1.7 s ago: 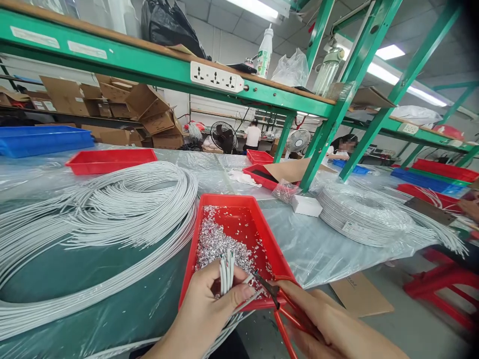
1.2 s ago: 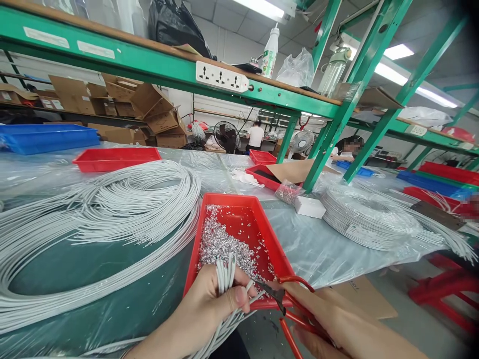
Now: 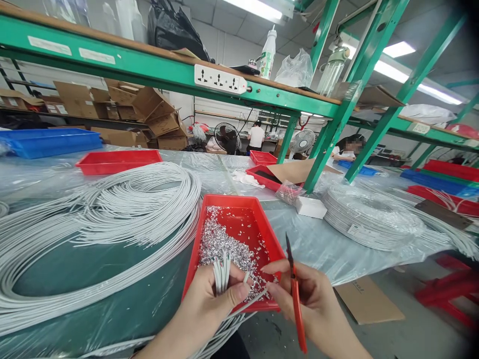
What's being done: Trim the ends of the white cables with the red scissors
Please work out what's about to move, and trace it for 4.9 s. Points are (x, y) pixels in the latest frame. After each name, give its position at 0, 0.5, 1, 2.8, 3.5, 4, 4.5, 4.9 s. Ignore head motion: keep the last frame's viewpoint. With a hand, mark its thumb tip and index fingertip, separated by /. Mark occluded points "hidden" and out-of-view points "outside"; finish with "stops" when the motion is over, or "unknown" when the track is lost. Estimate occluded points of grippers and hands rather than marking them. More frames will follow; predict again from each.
red scissors: (294, 284) (285, 282) (282, 281) hidden (311, 273) (293, 267) (299, 280) (304, 291)
bunch of white cables: (222, 283) (225, 286) (224, 282) (223, 266) (226, 275) (235, 282) (236, 282) (239, 287)
left hand: (255, 282)/(244, 294) (258, 289)/(248, 295) (254, 286)/(247, 293) (254, 258)/(244, 269) (252, 268)/(254, 292) (255, 280)/(256, 303) (258, 285)/(256, 303) (260, 292)/(256, 308)
right hand: (261, 293)/(259, 276) (253, 289)/(259, 287) (253, 288)/(260, 289) unknown

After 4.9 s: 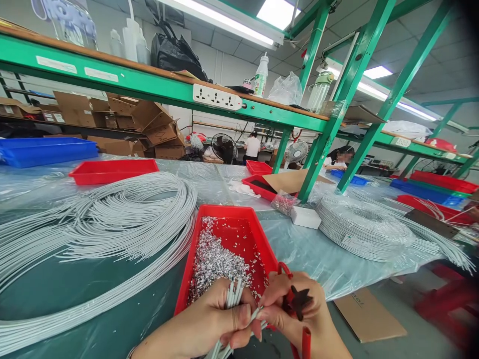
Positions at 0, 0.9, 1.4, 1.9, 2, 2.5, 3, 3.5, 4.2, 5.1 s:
red scissors: (296, 305) (283, 295) (277, 274) (267, 306) (267, 306) (279, 277) (275, 270) (268, 246) (325, 278) (285, 319)
bunch of white cables: (233, 302) (229, 289) (222, 293) (217, 289) (218, 289) (216, 288) (218, 293) (224, 287) (241, 294) (220, 299)
left hand: (254, 308)/(250, 325) (254, 282)/(246, 301) (255, 298)/(243, 305) (245, 287)/(244, 297) (246, 287)/(244, 298) (247, 286)/(244, 296) (249, 291)/(245, 304) (243, 273)/(248, 280) (257, 285)/(255, 282) (254, 290)/(237, 300)
right hand: (252, 329)/(263, 314) (253, 292)/(257, 286) (257, 287)/(259, 290) (271, 331)/(267, 264) (266, 321)/(265, 261) (258, 291)/(263, 254) (252, 286)/(255, 248) (256, 260)/(260, 236) (310, 274)/(307, 255) outside/(276, 294)

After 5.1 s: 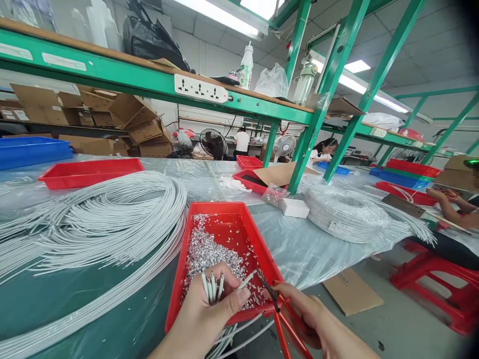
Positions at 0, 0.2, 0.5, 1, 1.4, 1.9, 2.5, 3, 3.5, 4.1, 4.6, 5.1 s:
red scissors: (278, 307) (281, 303) (274, 304) (272, 303) (272, 306) (271, 281) (267, 272) (255, 274) (272, 259) (271, 258) hidden hidden
bunch of white cables: (213, 296) (210, 292) (215, 294) (214, 292) (213, 295) (215, 299) (214, 290) (213, 289) (206, 281) (189, 285) (191, 289) (202, 291)
left hand: (247, 283)/(231, 295) (248, 279)/(231, 292) (251, 284)/(236, 297) (249, 285)/(236, 299) (239, 288)/(240, 310) (238, 290)/(239, 307) (234, 275)/(229, 284) (233, 277)/(224, 292) (227, 268)/(220, 278) (212, 274)/(210, 281) (222, 278)/(215, 284) (231, 286)/(222, 296)
right hand: outside/(270, 285) (285, 358)/(268, 283) (277, 333)/(262, 287) (281, 353)/(263, 284) (282, 327)/(259, 286) (241, 298)/(245, 289) (238, 291)/(251, 290) (228, 281)/(242, 278) (241, 262)/(252, 271) (269, 284)/(264, 242) unknown

